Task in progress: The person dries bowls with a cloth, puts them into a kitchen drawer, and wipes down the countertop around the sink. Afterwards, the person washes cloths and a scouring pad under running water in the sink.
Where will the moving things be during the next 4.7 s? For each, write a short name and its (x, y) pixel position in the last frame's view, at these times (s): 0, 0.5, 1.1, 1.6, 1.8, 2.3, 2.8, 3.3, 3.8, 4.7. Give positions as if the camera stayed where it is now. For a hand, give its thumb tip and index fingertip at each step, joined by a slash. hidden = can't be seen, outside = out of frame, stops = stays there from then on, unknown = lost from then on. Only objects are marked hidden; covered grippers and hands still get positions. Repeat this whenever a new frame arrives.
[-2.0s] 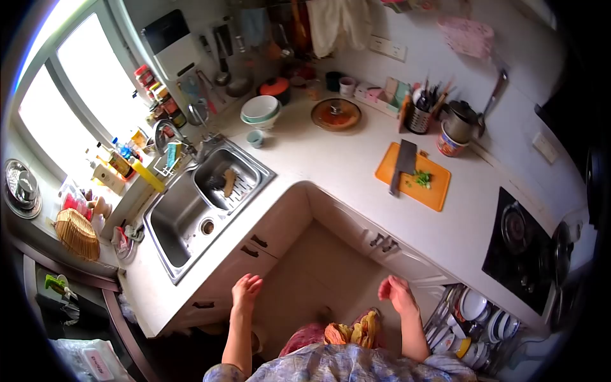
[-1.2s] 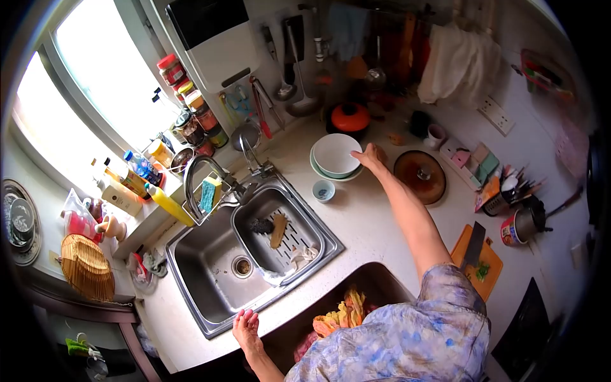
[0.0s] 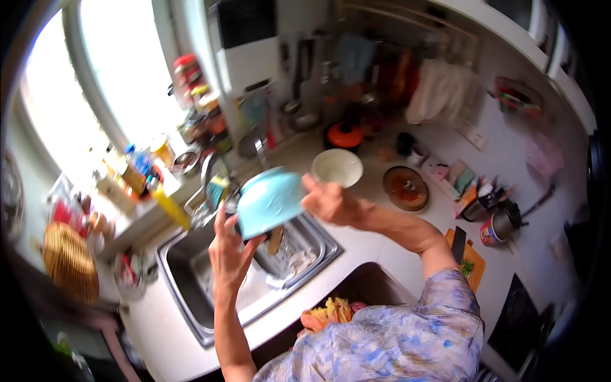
light blue bowl with white inside: (270, 202) (259, 211) (248, 225) (253, 235) (255, 240) (237, 248) (239, 241) (205, 241) (220, 239) (224, 226)
white drying cloth: (455, 95) (455, 95) (454, 78) (367, 91) (290, 124) (238, 237) (259, 241) (248, 218) (237, 239) (238, 222)
left hand: (258, 236)/(221, 205) (255, 225)/(239, 210) (247, 239)/(231, 229) (253, 251)/(255, 249) (257, 262)/(258, 255) (247, 265)/(237, 254) (237, 266)/(226, 258) (221, 261)/(210, 258) (227, 258)/(201, 253) (223, 241)/(190, 233)
right hand: (308, 199)/(318, 201) (427, 91)/(435, 92) (471, 55)/(473, 52) (418, 25)/(393, 20) (344, 50)/(317, 48) (266, 253)/(247, 253) (247, 256)/(235, 251) (252, 209)/(238, 210) (234, 234)/(231, 223) (241, 218)/(237, 210)

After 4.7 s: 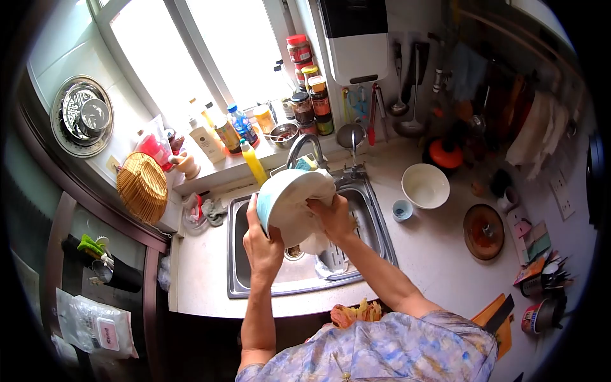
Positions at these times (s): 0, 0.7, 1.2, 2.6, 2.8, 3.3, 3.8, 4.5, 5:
light blue bowl with white inside: (289, 205) (300, 229) (305, 227) (320, 237) (326, 224) (317, 227) (333, 213) (330, 231) (355, 225)
white drying cloth: (307, 205) (296, 221) (306, 233) (323, 200) (307, 248) (343, 191) (304, 221) (325, 207) (364, 192)
left hand: (279, 218)/(254, 201) (298, 248)/(300, 241) (296, 251)/(295, 241) (296, 232)/(309, 228) (300, 241)/(310, 231) (281, 232)/(297, 225) (296, 229)/(307, 218) (304, 230)/(313, 221) (325, 226)/(336, 221)
right hand: (308, 204)/(309, 195) (304, 221)/(303, 195) (307, 233)/(305, 225) (325, 225)/(328, 212) (311, 265)/(312, 261) (352, 195)/(338, 196) (303, 246)/(309, 234) (345, 203)/(345, 195) (383, 190)/(386, 182)

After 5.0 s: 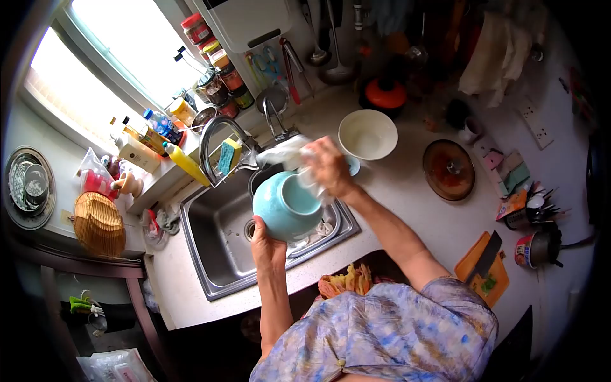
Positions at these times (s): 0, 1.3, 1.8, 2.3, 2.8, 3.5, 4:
light blue bowl with white inside: (287, 205) outside hidden hidden hidden hidden hidden
white drying cloth: (297, 160) (367, 130) stops
left hand: (253, 216)/(266, 205) outside/(372, 361) outside outside outside outside outside
right hand: (307, 158)/(309, 148) outside/(384, 371) outside outside outside outside outside

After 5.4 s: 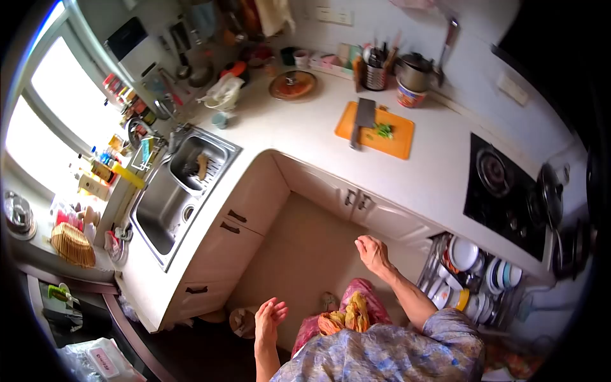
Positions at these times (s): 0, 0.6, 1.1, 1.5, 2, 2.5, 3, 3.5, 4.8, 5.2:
large cream bowl: (224, 99) (224, 99) (224, 99) (223, 98) (211, 110) (149, 156) (134, 174) (142, 179) (134, 174) (139, 169)
white drying cloth: (221, 90) (221, 90) (223, 92) (216, 70) (211, 57) (170, 102) (125, 134) (123, 177) (149, 142) (155, 137)
left hand: (269, 303)/(275, 300) (226, 217)/(232, 218) (211, 132)/(218, 135) (222, 103)/(230, 105) (208, 111)/(208, 111) (139, 164)/(129, 158) (123, 181)/(117, 183) (136, 190)/(134, 188) (118, 175)/(114, 178) (124, 168)/(118, 171)
right hand: (359, 241)/(361, 241) (258, 99)/(264, 97) (231, 99)/(226, 91) (222, 67)/(223, 63) (217, 54)/(217, 51) (175, 99)/(176, 94) (129, 132)/(123, 123) (125, 179)/(119, 178) (136, 160)/(137, 157) (141, 157)/(141, 153)

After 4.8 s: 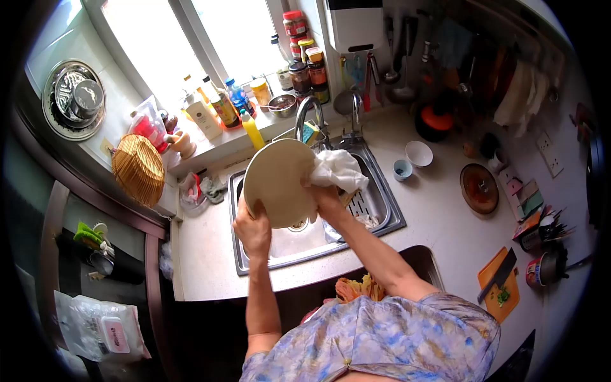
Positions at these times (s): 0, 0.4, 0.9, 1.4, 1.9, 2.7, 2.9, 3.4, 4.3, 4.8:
large cream bowl: (283, 183) (291, 180) (298, 171) (304, 178) (312, 196) (315, 200) (323, 202) (330, 188) (320, 190) (326, 197)
white drying cloth: (334, 172) (346, 166) (353, 167) (357, 166) (317, 194) (316, 208) (319, 208) (372, 174) (352, 147) (319, 184)
left hand: (269, 198)/(256, 189) (283, 192)/(267, 179) (297, 196)/(282, 184) (307, 205)/(307, 200) (309, 213)/(317, 210) (306, 227)/(310, 220) (299, 202)/(314, 217) (294, 199)/(307, 189) (287, 192)/(296, 186) (297, 188)/(309, 181)
right hand: (302, 184)/(303, 173) (310, 181)/(310, 169) (317, 180)/(321, 166) (332, 178)/(335, 165) (340, 213)/(312, 189) (325, 229)/(319, 217) (336, 224)/(333, 217) (366, 176)/(354, 164) (357, 168)/(354, 161) (311, 214)/(305, 196)

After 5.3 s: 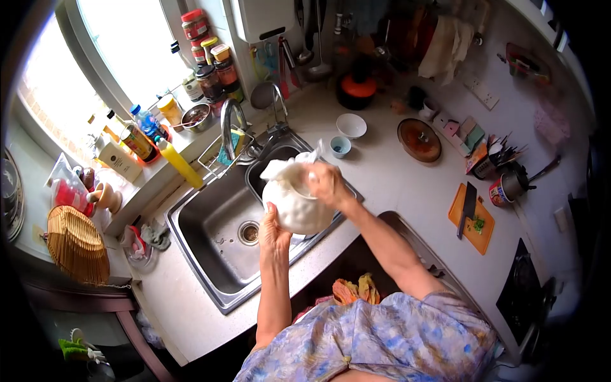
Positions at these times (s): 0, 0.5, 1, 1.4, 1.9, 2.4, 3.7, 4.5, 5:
large cream bowl: (299, 202) (361, 123) (400, 109) (390, 126) (513, 216) (509, 358) (487, 335) (484, 330) (491, 335)
white drying cloth: (291, 170) (346, 150) (477, 47) (461, 38) (463, 33) stops
left hand: (267, 201)/(275, 195) (277, 184)/(288, 179) (303, 177)/(308, 175) (301, 185)/(300, 183) (390, 220)/(371, 214) (406, 346)/(407, 344) (452, 374)/(457, 367) (434, 364)/(438, 356) (373, 340)/(367, 335)
right hand: (306, 175)/(299, 165) (351, 165)/(351, 152) (481, 50)/(494, 44) (457, 31)/(465, 23) (448, 195)/(424, 192) (429, 329)/(419, 322) (474, 337)/(473, 336) (470, 337)/(467, 337) (431, 284)/(427, 286)

